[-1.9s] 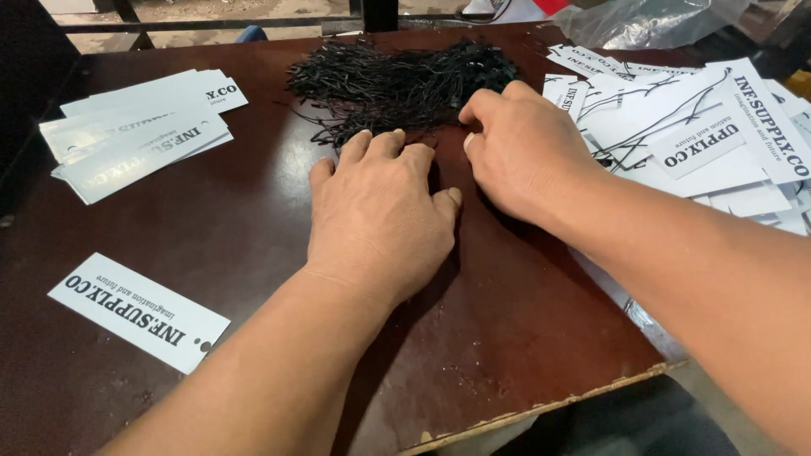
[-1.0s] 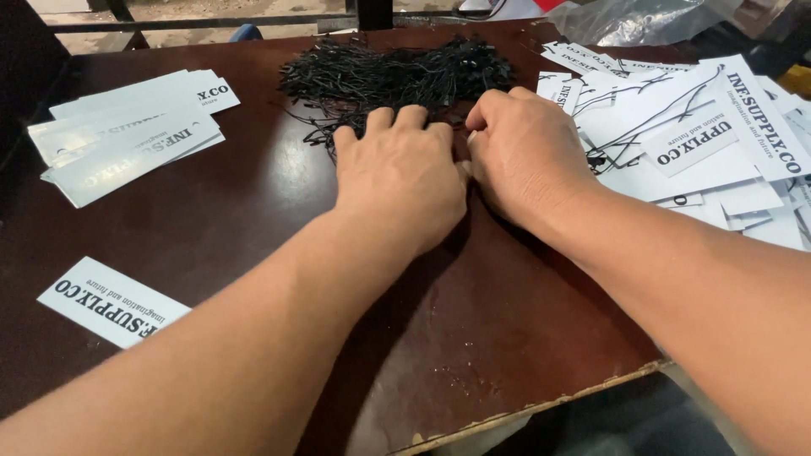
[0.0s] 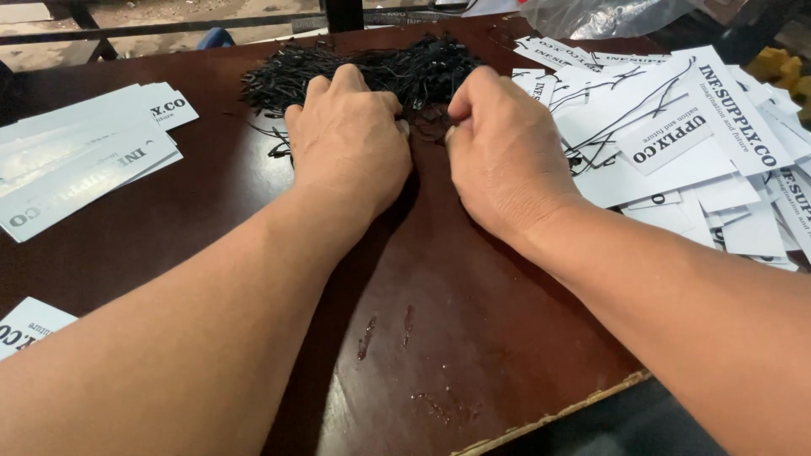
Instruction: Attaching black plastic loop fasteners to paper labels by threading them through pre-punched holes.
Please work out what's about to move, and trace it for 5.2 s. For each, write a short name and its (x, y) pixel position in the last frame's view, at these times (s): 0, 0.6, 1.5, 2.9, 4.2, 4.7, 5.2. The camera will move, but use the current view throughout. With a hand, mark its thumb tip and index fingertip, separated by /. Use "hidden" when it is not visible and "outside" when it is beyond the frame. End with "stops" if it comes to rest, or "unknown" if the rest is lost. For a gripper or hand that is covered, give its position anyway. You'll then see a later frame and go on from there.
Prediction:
black plastic loop fastener: (431, 122) (438, 134) (422, 142) (533, 164) (432, 190) (430, 203) (435, 196)
left hand: (399, 121)/(400, 130) (411, 134)/(419, 137) (401, 127)/(399, 132) (460, 172)/(465, 169) (429, 154)/(420, 100) (402, 154)/(422, 168) (425, 171)/(418, 216)
right hand: (469, 128)/(457, 121) (471, 145)/(451, 136) (432, 155)/(456, 163) (623, 159)/(606, 145) (420, 209)/(398, 199) (455, 172)/(453, 196) (446, 198)/(449, 187)

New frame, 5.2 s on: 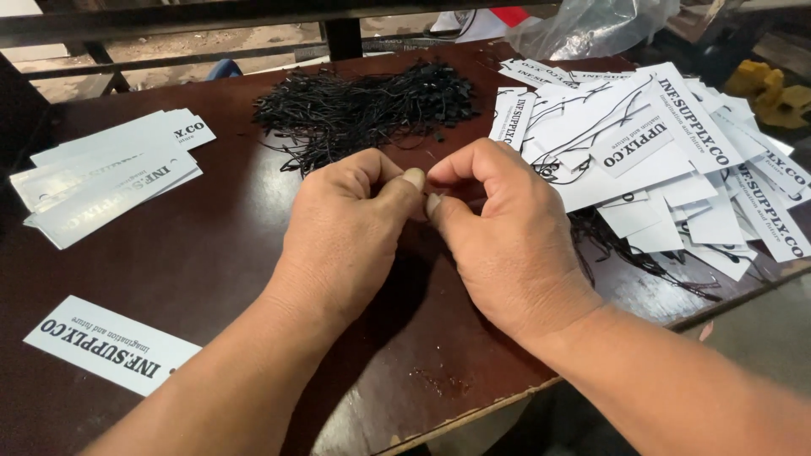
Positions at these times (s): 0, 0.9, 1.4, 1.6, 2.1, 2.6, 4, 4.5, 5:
white printed paper label: (114, 196) (114, 196) (114, 196) (116, 186) (121, 166) (101, 137) (119, 74) (410, 200) (419, 208)
black plastic loop fastener: (424, 198) (421, 203) (424, 220) (428, 226) (430, 226) (433, 227) (436, 222) (446, 203) (442, 192)
left hand: (415, 177)/(410, 215) (414, 175)/(388, 227) (384, 146)/(381, 177) (184, 147)/(165, 127) (130, 155)/(103, 157) (90, 112)/(87, 127) (105, 76)/(121, 66) (377, 220)/(418, 186) (401, 250)/(452, 181)
right hand: (435, 199)/(436, 189) (433, 212)/(439, 215) (425, 202)/(436, 216) (434, 203)/(436, 219) (435, 204)/(438, 220) (437, 203)/(441, 219) (440, 198)/(442, 215) (456, 180)/(451, 195) (448, 182)/(447, 206)

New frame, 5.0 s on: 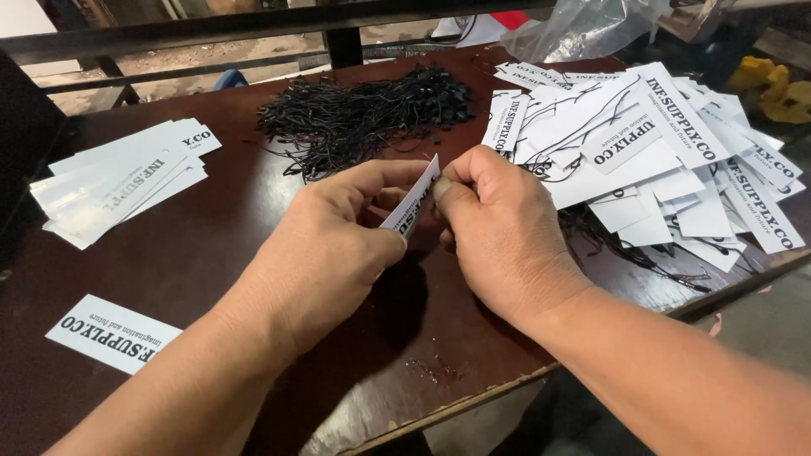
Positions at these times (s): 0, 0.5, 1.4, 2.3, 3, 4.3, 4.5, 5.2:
white printed paper label: (409, 206) (409, 228) (409, 221) (409, 225) (402, 244) (445, 213) (469, 205) (479, 203)
black plastic loop fastener: (435, 193) (436, 192) (436, 186) (442, 181) (437, 186) (386, 154) (376, 151) (372, 150)
left hand: (395, 247)/(443, 182) (429, 150)/(433, 181) (427, 174)/(444, 160) (428, 176)/(447, 171) (430, 176)/(426, 194) (272, 118)/(274, 144) (238, 107)/(238, 131) (209, 109)/(200, 126)
right hand: (441, 183)/(440, 206) (445, 178)/(444, 203) (440, 180)/(450, 209) (448, 173)/(448, 200) (433, 187)/(433, 205) (462, 191)/(464, 155) (485, 175)/(476, 136) (505, 175)/(491, 161)

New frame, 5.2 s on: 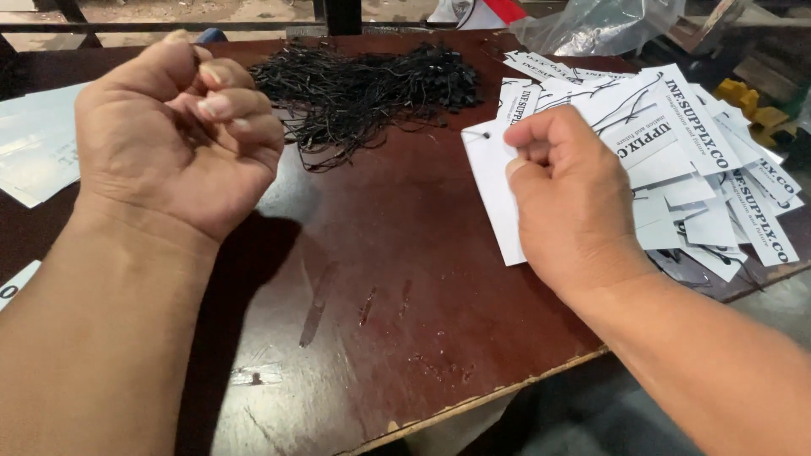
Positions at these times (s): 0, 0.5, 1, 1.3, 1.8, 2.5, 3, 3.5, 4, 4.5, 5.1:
white printed paper label: (497, 193) (589, 82) (575, 121) stops
black plastic loop fastener: (387, 123) (587, 83) hidden hidden hidden hidden hidden hidden hidden hidden hidden
black plastic loop fastener: hidden hidden hidden hidden hidden (441, 127) (448, 132) (492, 160) (490, 137) (478, 123) (421, 166)
left hand: (200, 54)/(189, 72) (411, 128)/(438, 158) (360, 82)/(386, 92) (359, 129)/(369, 129) (365, 143)/(381, 144) (376, 152)/(391, 161) (405, 168)/(424, 149) (450, 145)/(451, 150) (426, 114)/(432, 128) (357, 86)/(366, 99) (309, 152)/(312, 163)
right hand: (523, 165)/(509, 149) (615, 81)/(638, 40) (610, 64)/(598, 53) (443, 132)/(436, 118) (468, 129)/(466, 138) (488, 123)/(473, 127) (510, 150)/(476, 157) (559, 191)/(531, 193) (561, 178)/(552, 168) (580, 167)/(569, 155) (538, 192)/(517, 185)

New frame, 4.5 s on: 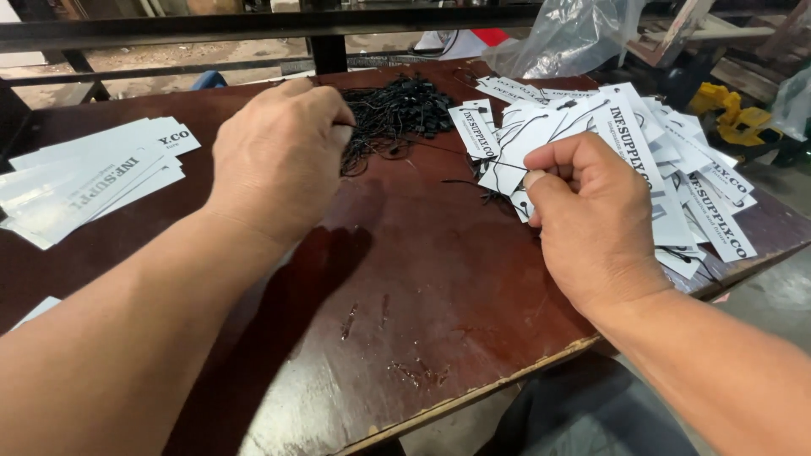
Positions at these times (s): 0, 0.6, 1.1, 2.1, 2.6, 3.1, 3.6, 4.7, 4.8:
white printed paper label: (89, 187) (89, 187) (89, 187) (89, 187) (89, 187) (89, 187) (89, 187) (188, 182) (197, 182)
black plastic loop fastener: (444, 148) (392, 190) (381, 198) (389, 207) (392, 230) (389, 233) (392, 252) stops
left hand: (333, 122)/(343, 133) (292, 183)/(295, 194) (390, 176)/(365, 180) (380, 189)/(384, 195) (378, 197)/(379, 185) (369, 214)/(397, 170) (192, 163)/(172, 139) (190, 161)/(179, 172) (201, 162)/(196, 183)
right hand: (539, 182)/(527, 172) (499, 206)/(479, 201) (383, 209)/(365, 185) (403, 198)/(403, 213) (397, 204)/(394, 209) (386, 220)/(381, 220) (396, 211)/(401, 231) stops

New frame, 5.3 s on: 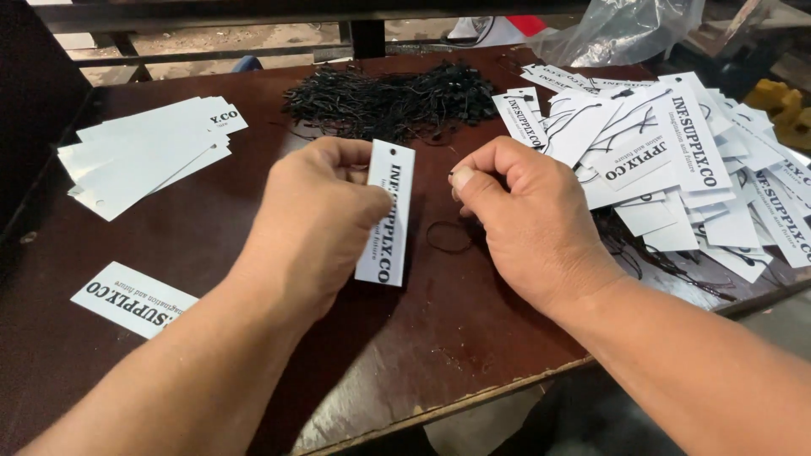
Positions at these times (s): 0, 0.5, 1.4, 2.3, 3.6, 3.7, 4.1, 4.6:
white printed paper label: (385, 213) (449, 234) (501, 228) (485, 221) (497, 206) (499, 205) (507, 190) (679, 86)
black plastic loop fastener: (445, 231) (458, 201) (452, 180) (408, 147) (428, 163) (433, 165) (450, 175) (665, 45)
left hand: (382, 206)/(396, 169) (432, 227)/(465, 180) (442, 171)/(439, 190) (350, 140)/(356, 149) (362, 127)/(357, 146) (368, 135)/(352, 154) (411, 167)/(391, 198) (428, 196)/(424, 222)
right hand: (461, 177)/(456, 195) (466, 176)/(467, 193) (458, 175)/(446, 202) (473, 176)/(493, 207) (495, 164)/(510, 198) (497, 164)/(504, 187) (513, 146)/(512, 124) (699, 57)/(705, 37)

